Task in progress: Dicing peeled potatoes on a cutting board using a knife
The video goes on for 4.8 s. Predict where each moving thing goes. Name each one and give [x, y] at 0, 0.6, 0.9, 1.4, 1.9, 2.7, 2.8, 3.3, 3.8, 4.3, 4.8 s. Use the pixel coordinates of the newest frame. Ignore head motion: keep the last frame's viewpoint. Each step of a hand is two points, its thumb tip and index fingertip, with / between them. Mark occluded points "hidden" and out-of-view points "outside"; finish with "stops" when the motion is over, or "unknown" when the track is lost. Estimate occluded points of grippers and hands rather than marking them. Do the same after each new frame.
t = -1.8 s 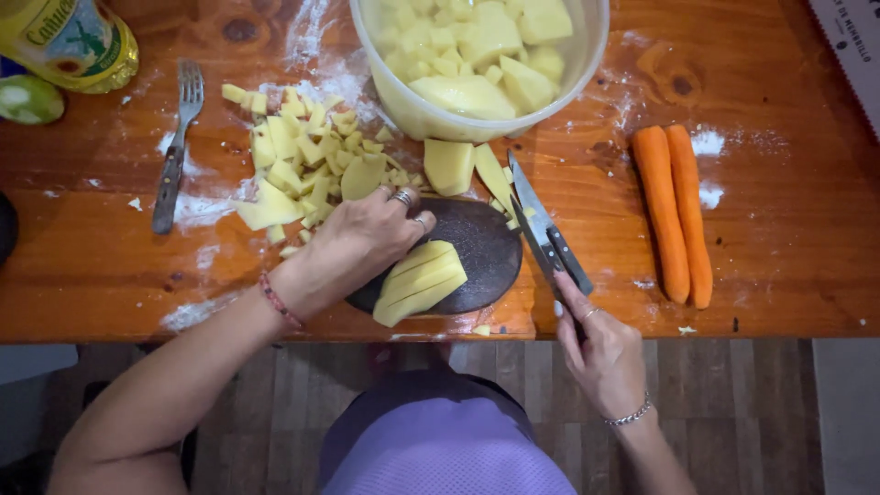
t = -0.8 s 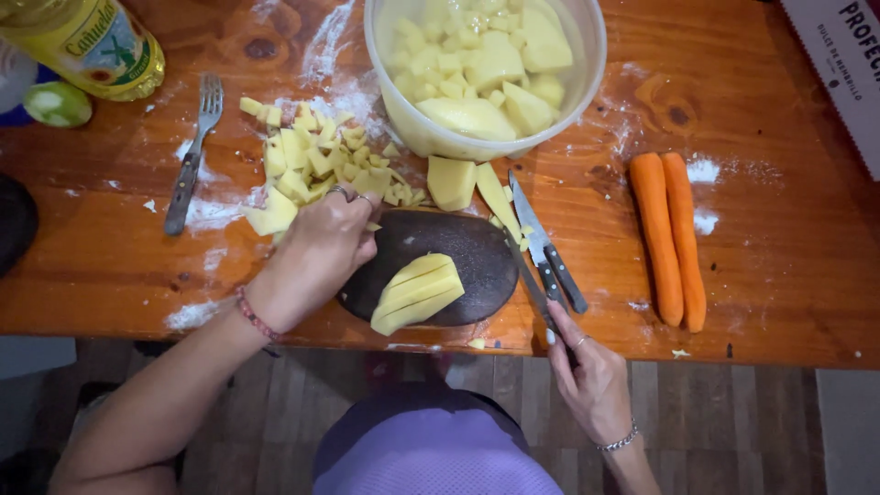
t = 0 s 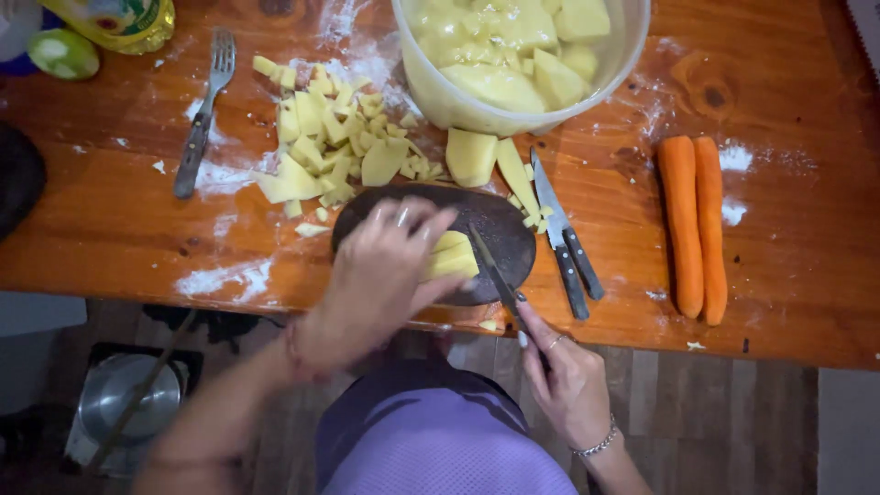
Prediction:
dark-handled kitchen knife: [505, 290] [477, 276] [471, 276] [467, 255] [445, 261] [438, 274] [443, 279] [426, 287] [417, 294] [411, 298] [409, 294]
large peeled potato sliced into strips: [443, 261] [434, 250] [434, 250] [432, 248] [431, 244] stops
left hand: [466, 284]/[453, 214] [436, 275]/[421, 228] [437, 274]/[418, 227] [438, 282]/[419, 230] [431, 269]/[412, 239] [412, 279]/[401, 255] [410, 288]/[399, 257] [399, 287]/[392, 275] [387, 294]/[385, 286] [377, 300]/[376, 295] [376, 285]/[371, 282]
right hand: [530, 345]/[523, 305] [503, 324]/[488, 289] [498, 326]/[481, 293] [492, 308]/[482, 272] [466, 313]/[453, 274] [461, 326]/[445, 285] [469, 320]/[453, 279] [456, 333]/[433, 298] [446, 347]/[426, 314] [451, 352]/[430, 318] [449, 339]/[426, 303]

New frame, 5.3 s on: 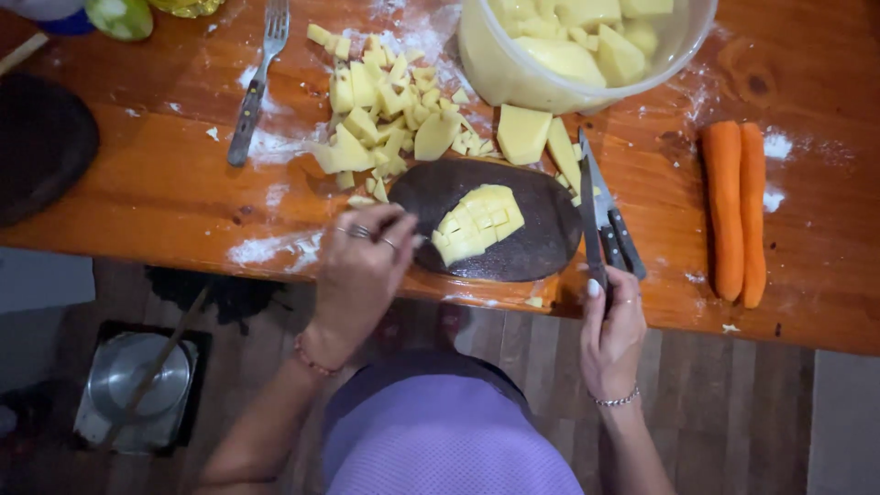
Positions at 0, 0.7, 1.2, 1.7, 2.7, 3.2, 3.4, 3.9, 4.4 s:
dark-handled kitchen knife: [593, 247] [578, 231] [682, 210] [659, 105] [670, 11] [628, 206] [583, 256] [574, 248] [600, 251]
dark oval cutting board: [485, 220] [473, 223] [516, 140] [592, 76] [597, 78] [481, 251] [473, 255] [488, 239] [488, 239]
large peeled potato sliced into strips: [478, 223] [480, 228] [540, 146] [608, 61] hidden hidden hidden hidden hidden
left hand: [410, 240]/[413, 223] [399, 210]/[386, 187] [410, 139]/[409, 107] [491, 2]/[494, 20] [498, 17]/[512, 21] [379, 218]/[393, 198] [393, 240]/[399, 211] [429, 216]/[410, 186] [546, 156]/[501, 101]
right hand: [603, 288]/[598, 268] [592, 270]/[581, 257] [700, 240]/[706, 210] [698, 114]/[695, 91] [697, 28]/[696, 2] [650, 230]/[650, 213] [602, 278]/[598, 264] [590, 270]/[591, 255] [618, 279]/[621, 266]

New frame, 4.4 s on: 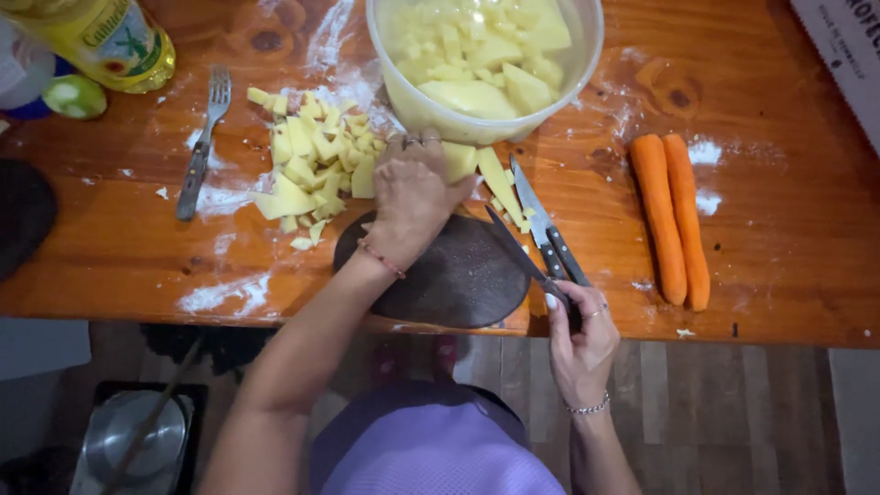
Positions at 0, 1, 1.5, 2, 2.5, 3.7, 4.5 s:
dark-handled kitchen knife: [535, 272] [478, 277] [465, 270] [483, 292] [462, 285] [471, 293] [458, 287]
peeled potato chunk: [455, 162] [424, 255] [407, 226] [415, 260] [425, 264] [416, 251] [410, 247]
left hand: [478, 187]/[430, 140] [421, 235]/[397, 261] [425, 251]/[408, 196] [430, 272]/[407, 237] [426, 295]/[417, 248] [435, 280]/[422, 269] [425, 273]/[418, 267]
right hand: [554, 298]/[556, 285] [500, 309]/[504, 296] [480, 298]/[475, 276] [506, 331]/[506, 310] [475, 316]/[477, 291] [491, 325]/[502, 331] [469, 310]/[497, 321]

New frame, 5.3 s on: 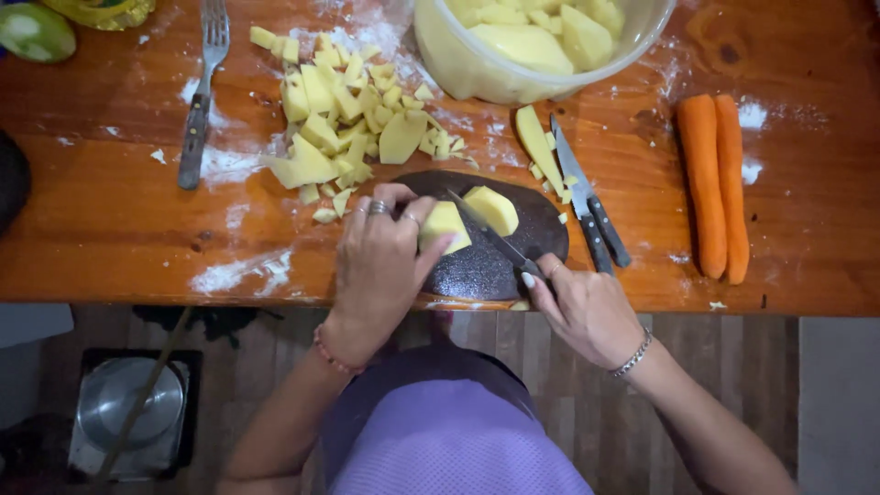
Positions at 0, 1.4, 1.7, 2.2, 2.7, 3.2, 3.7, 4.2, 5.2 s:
dark-handled kitchen knife: [514, 256] [484, 266] [487, 261] [477, 275] [469, 274] [482, 270] [477, 305] [467, 291] [462, 297]
left hand: [449, 241]/[430, 204] [451, 253]/[442, 235] [446, 259]/[435, 242] [434, 259]/[437, 253] [434, 256]/[431, 251] [437, 260]/[423, 230] [426, 265]/[410, 258] [422, 261]/[405, 262] [407, 245]/[386, 249]
right hand: [535, 285]/[543, 278] [507, 293]/[516, 293] [498, 304]/[515, 298] [505, 313]/[510, 306] [485, 307]/[508, 315] [501, 314]/[518, 313] [493, 351]/[511, 348] [482, 327]/[498, 323] [479, 334]/[494, 328]

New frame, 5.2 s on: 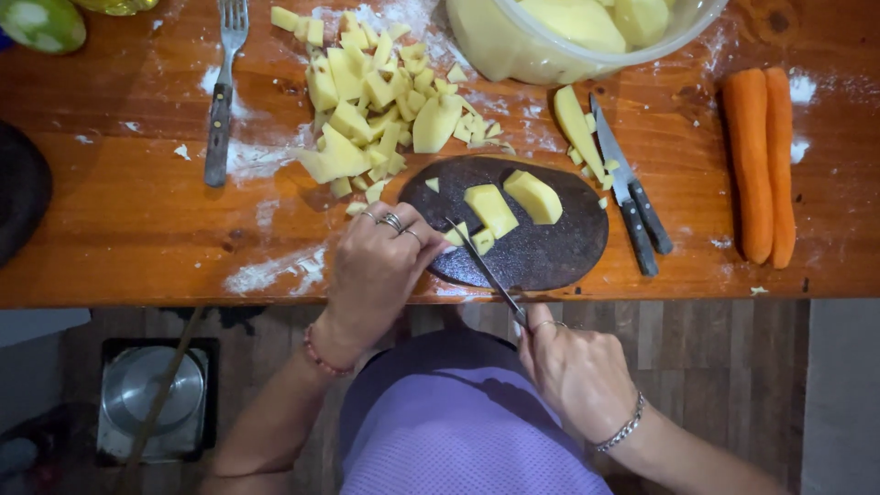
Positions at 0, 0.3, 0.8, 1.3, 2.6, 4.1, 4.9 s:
dark-handled kitchen knife: [502, 292] [495, 287] [535, 314] [441, 287] [535, 252] [536, 255] [525, 262]
peeled potato chunk: [491, 210] [491, 210] [491, 210] [491, 210] [497, 214] [488, 230] [489, 229]
small potato cube with dark spot: [483, 241] [483, 241] [483, 241] [418, 256] [313, 253] stops
left hand: [448, 241]/[428, 247] [453, 235]/[426, 247] [450, 249]/[455, 237] [529, 65]/[521, 49] [498, 232]/[495, 212] [487, 254]/[482, 221] [490, 258]/[480, 224]
right hand: [521, 330]/[536, 323] [514, 323]/[533, 320] [555, 355]/[566, 360] [452, 318]/[463, 319] [552, 296]/[570, 296] [553, 297]/[571, 296] [541, 305]/[560, 299]

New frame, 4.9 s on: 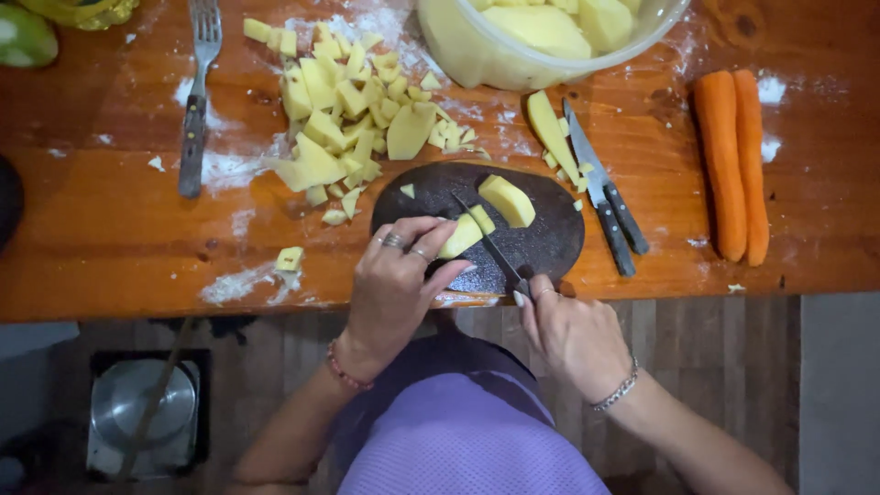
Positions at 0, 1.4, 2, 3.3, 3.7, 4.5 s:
dark-handled kitchen knife: [503, 264] [476, 274] [554, 279] [531, 275] [509, 275] [501, 267]
peeled potato chunk: [465, 232] [462, 228] [479, 216] hidden hidden hidden
rounded peeled potato slice: [507, 201] [507, 201] [507, 201] [465, 227] [466, 233] [464, 225]
left hand: [465, 261]/[453, 228] [452, 251]/[442, 247] [488, 229]/[471, 194] [461, 266]/[474, 201] [471, 261]/[465, 245] [471, 253]/[467, 241]
right hand: [520, 306]/[539, 300] [494, 314]/[510, 307] [563, 321]/[566, 322] [551, 324]/[557, 314] [528, 316]/[540, 292] [517, 308]/[535, 309]

